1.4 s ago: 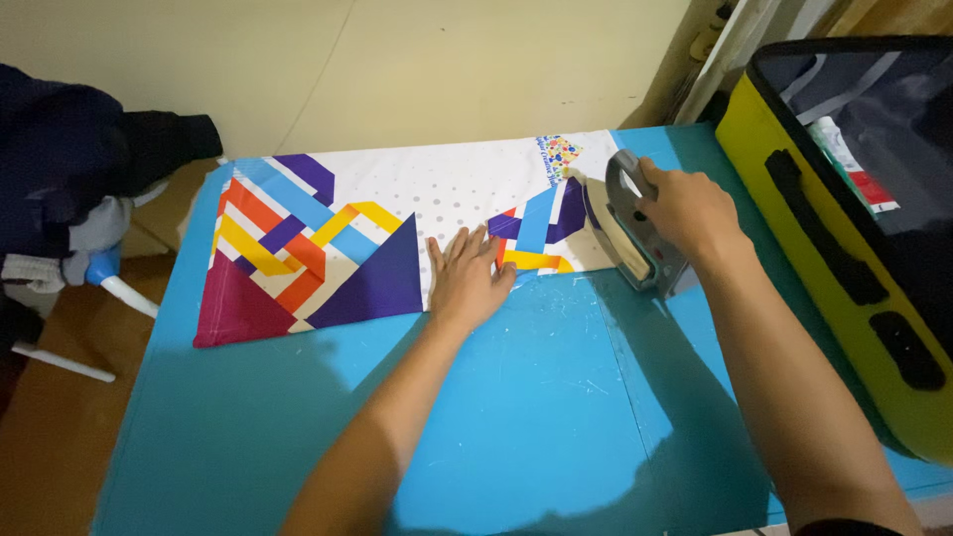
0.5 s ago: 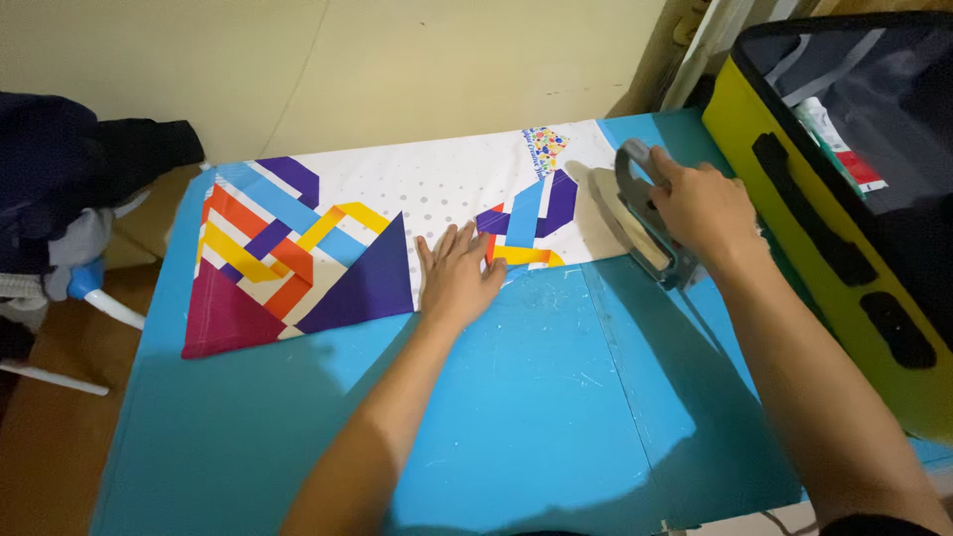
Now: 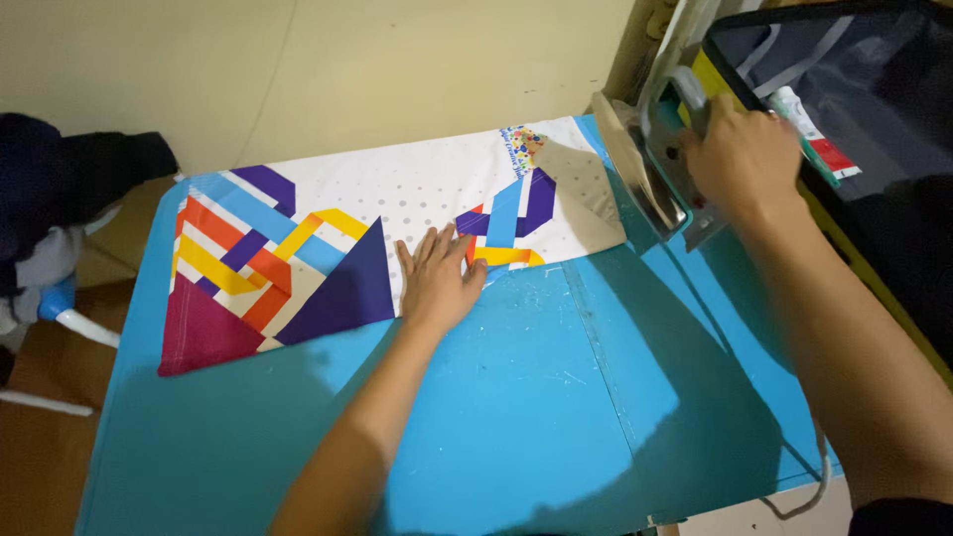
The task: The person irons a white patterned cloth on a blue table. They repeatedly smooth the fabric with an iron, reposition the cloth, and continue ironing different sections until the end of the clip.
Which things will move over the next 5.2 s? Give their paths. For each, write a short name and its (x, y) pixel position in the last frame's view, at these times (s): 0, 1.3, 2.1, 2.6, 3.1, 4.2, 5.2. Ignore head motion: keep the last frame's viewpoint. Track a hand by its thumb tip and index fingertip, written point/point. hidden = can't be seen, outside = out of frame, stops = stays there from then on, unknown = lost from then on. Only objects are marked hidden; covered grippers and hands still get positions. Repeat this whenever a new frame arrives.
gray and beige clothes iron: (666, 167) (679, 135) stops
left hand: (481, 265)/(466, 238) (480, 266)/(465, 238) (482, 271)/(463, 239) (476, 265)/(461, 236) (348, 300)/(326, 260) (182, 359)/(200, 321) (116, 336)/(136, 325)
right hand: (682, 135)/(721, 123) (638, 180)/(670, 148) (516, 259)/(527, 223) (509, 268)/(518, 220) (548, 266)/(533, 240) (583, 250)/(572, 233) (614, 219)/(601, 212)

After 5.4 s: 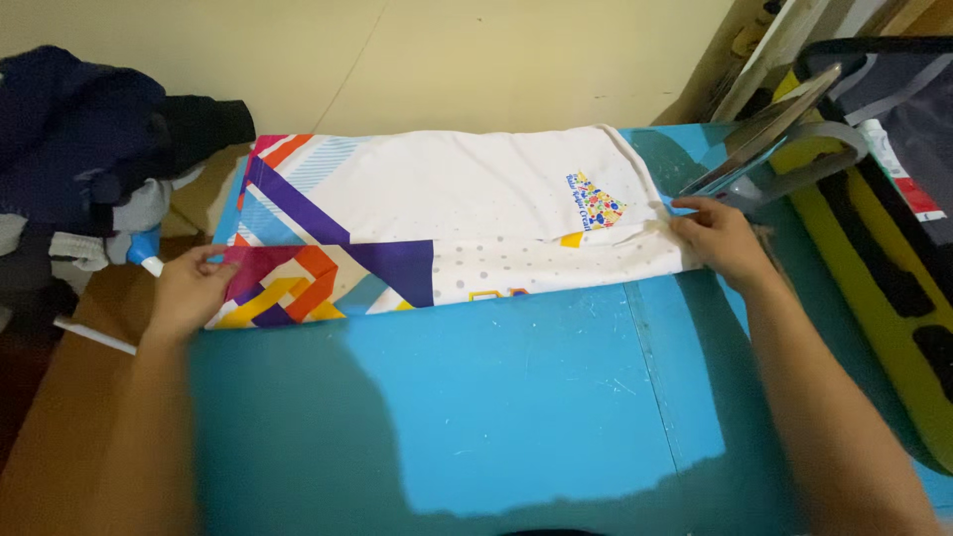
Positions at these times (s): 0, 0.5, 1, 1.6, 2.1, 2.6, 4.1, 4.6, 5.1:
left hand: (237, 265)/(227, 251) (235, 272)/(217, 248) (331, 292)/(292, 264) (333, 283)/(278, 256) (556, 287)/(547, 249) (497, 257)/(482, 224) (434, 177)/(427, 162) (342, 170)/(311, 148) (359, 202)/(335, 171)
right hand: (674, 222)/(670, 203) (674, 234)/(675, 201) (545, 274)/(540, 237) (629, 243)/(636, 215) (614, 266)/(620, 229) (620, 242)/(629, 210) (643, 114)/(650, 95) (590, 137)/(613, 119) (571, 193)/(583, 169)

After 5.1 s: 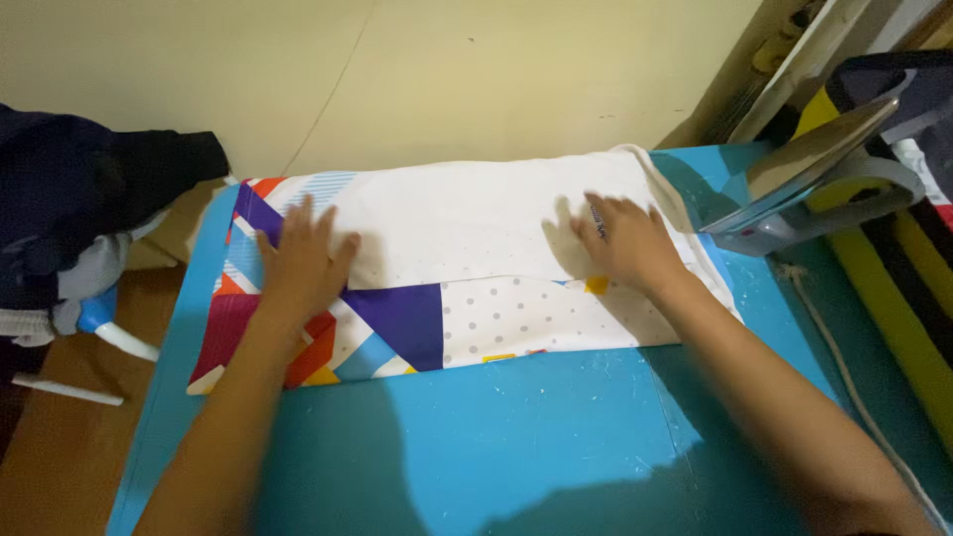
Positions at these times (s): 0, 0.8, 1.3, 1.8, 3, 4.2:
gray and beige clothes iron: (809, 188) (809, 188) (809, 188) (809, 188) (790, 163) (713, 273)
white cloth with colorful geometric pattern: (454, 264) (462, 253) (461, 240) stops
left hand: (354, 241)/(329, 208) (359, 302)/(334, 263) (359, 280)/(334, 245) (493, 296)/(479, 254) (600, 311)/(584, 262) (588, 306)/(579, 279)
right hand: (579, 225)/(591, 197) (597, 284)/(600, 247) (590, 250)/(593, 218) (636, 278)/(641, 228) (814, 170)/(836, 174) (721, 237)/(721, 188)

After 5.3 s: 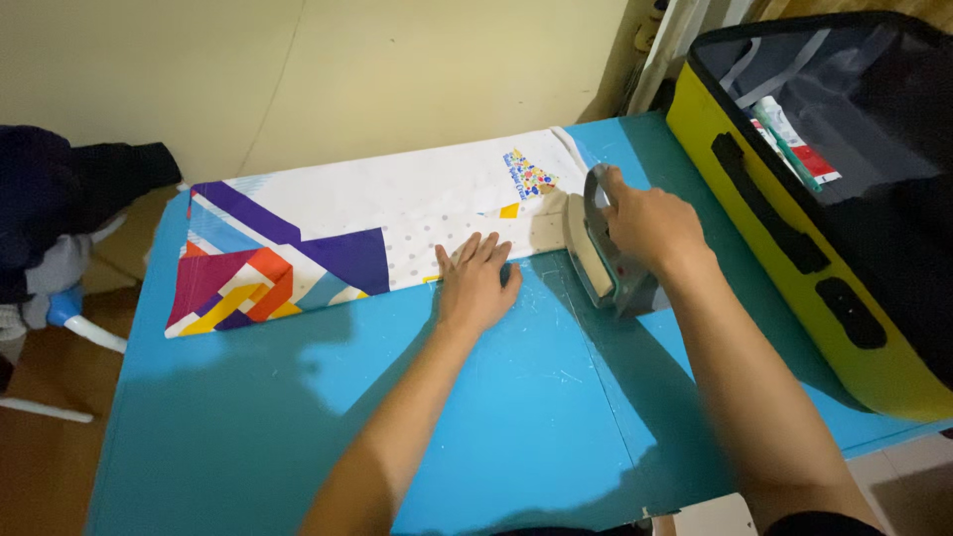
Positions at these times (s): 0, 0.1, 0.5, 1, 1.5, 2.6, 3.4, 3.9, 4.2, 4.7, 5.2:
gray and beige clothes iron: (609, 247) (603, 239) (592, 237) (579, 223) (576, 235) (569, 262) (557, 263) (544, 248) (549, 261) (541, 261) (527, 240)
left hand: (514, 269)/(507, 245) (514, 270)/(506, 245) (514, 269)/(506, 245) (514, 269)/(505, 245) (512, 268)/(503, 245) (505, 264)/(502, 245) (501, 265)/(496, 246) (491, 257)/(488, 244) (484, 257)/(481, 241) stops
right hand: (613, 214)/(609, 170) (604, 202)/(601, 161) (592, 206)/(590, 161) (580, 194)/(581, 146) (574, 205)/(577, 162) (571, 230)/(570, 183) (554, 232)/(545, 185) (544, 219)/(530, 172) (551, 231)/(538, 187) (541, 234)/(528, 180) (524, 215)/(513, 168)

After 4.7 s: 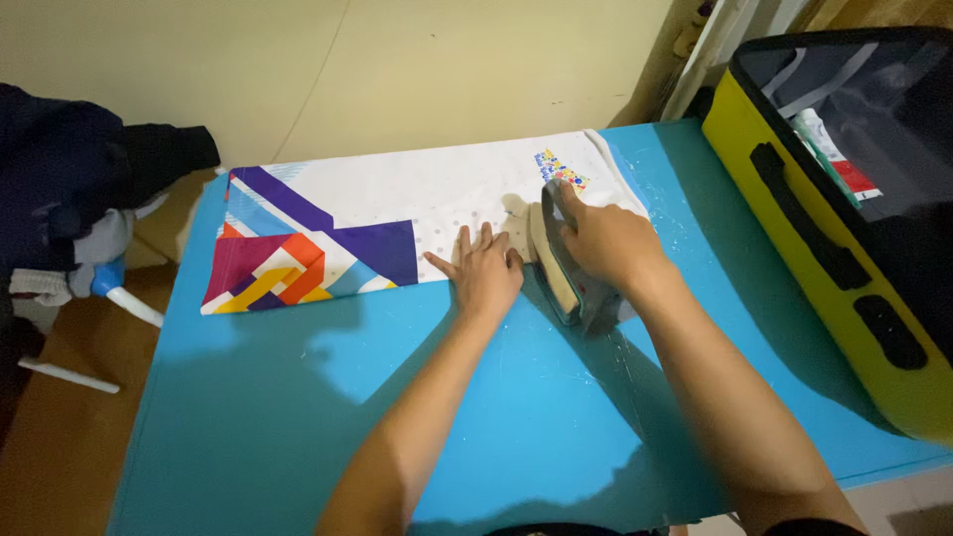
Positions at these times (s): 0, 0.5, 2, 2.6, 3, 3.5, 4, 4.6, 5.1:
gray and beige clothes iron: (567, 261) (553, 239) (538, 246) (516, 256) (502, 250) (488, 238) (492, 267) (475, 252) (461, 243)
left hand: (509, 256)/(504, 241) (507, 256)/(503, 241) (491, 258)/(489, 232) (391, 287)/(379, 260) (390, 289)/(375, 260) (389, 291)/(375, 261) (388, 290)/(374, 260) (386, 290)/(371, 260) (378, 286)/(371, 259)
right hand: (569, 234)/(559, 180) (553, 214)/(544, 167) (535, 213)/(527, 171) (512, 230)/(501, 181) (495, 226)/(481, 175) (484, 207)/(470, 162) (485, 239)/(470, 190) (468, 220)/(454, 174) (453, 208)/(441, 167)

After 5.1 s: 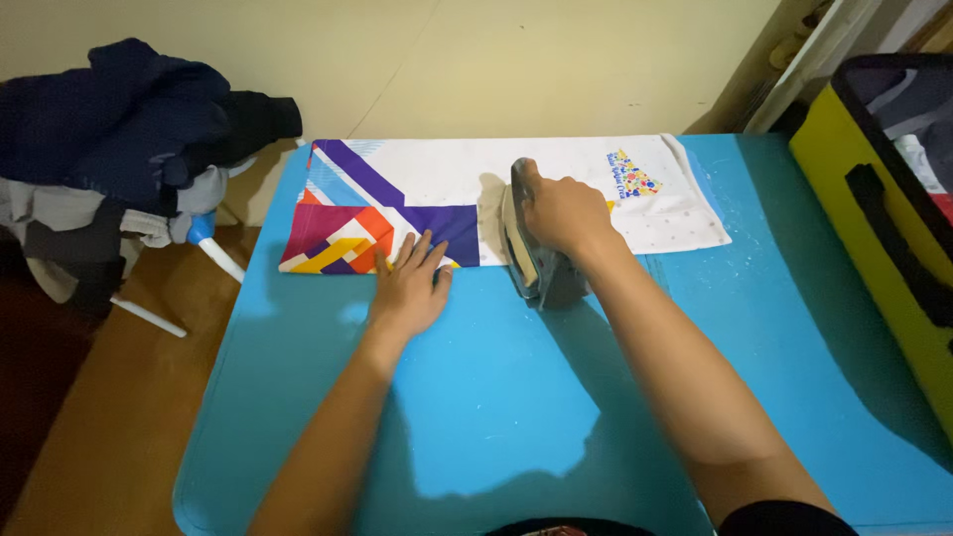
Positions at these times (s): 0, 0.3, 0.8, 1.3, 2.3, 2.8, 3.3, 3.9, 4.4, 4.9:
gray and beige clothes iron: (535, 237) (533, 254) (523, 242) (518, 268) (503, 246) (497, 262) (477, 223) (486, 245) (479, 247) (469, 251)
left hand: (448, 269)/(442, 243) (439, 269)/(441, 242) (446, 266)/(442, 238) (449, 268)/(442, 240) (448, 268)/(440, 238) (448, 269)/(439, 239) (498, 285)/(510, 263) (462, 418)/(505, 385) (412, 252)/(405, 228) (387, 261)/(360, 231)
right hand: (532, 201)/(525, 160) (535, 222)/(524, 171) (516, 206)/(513, 166) (514, 230)/(515, 187) (496, 220)/(489, 168) (493, 234)/(488, 181) (476, 216)/(472, 163) (476, 209)/(470, 164) (468, 214)/(462, 165) (459, 217)/(453, 167)

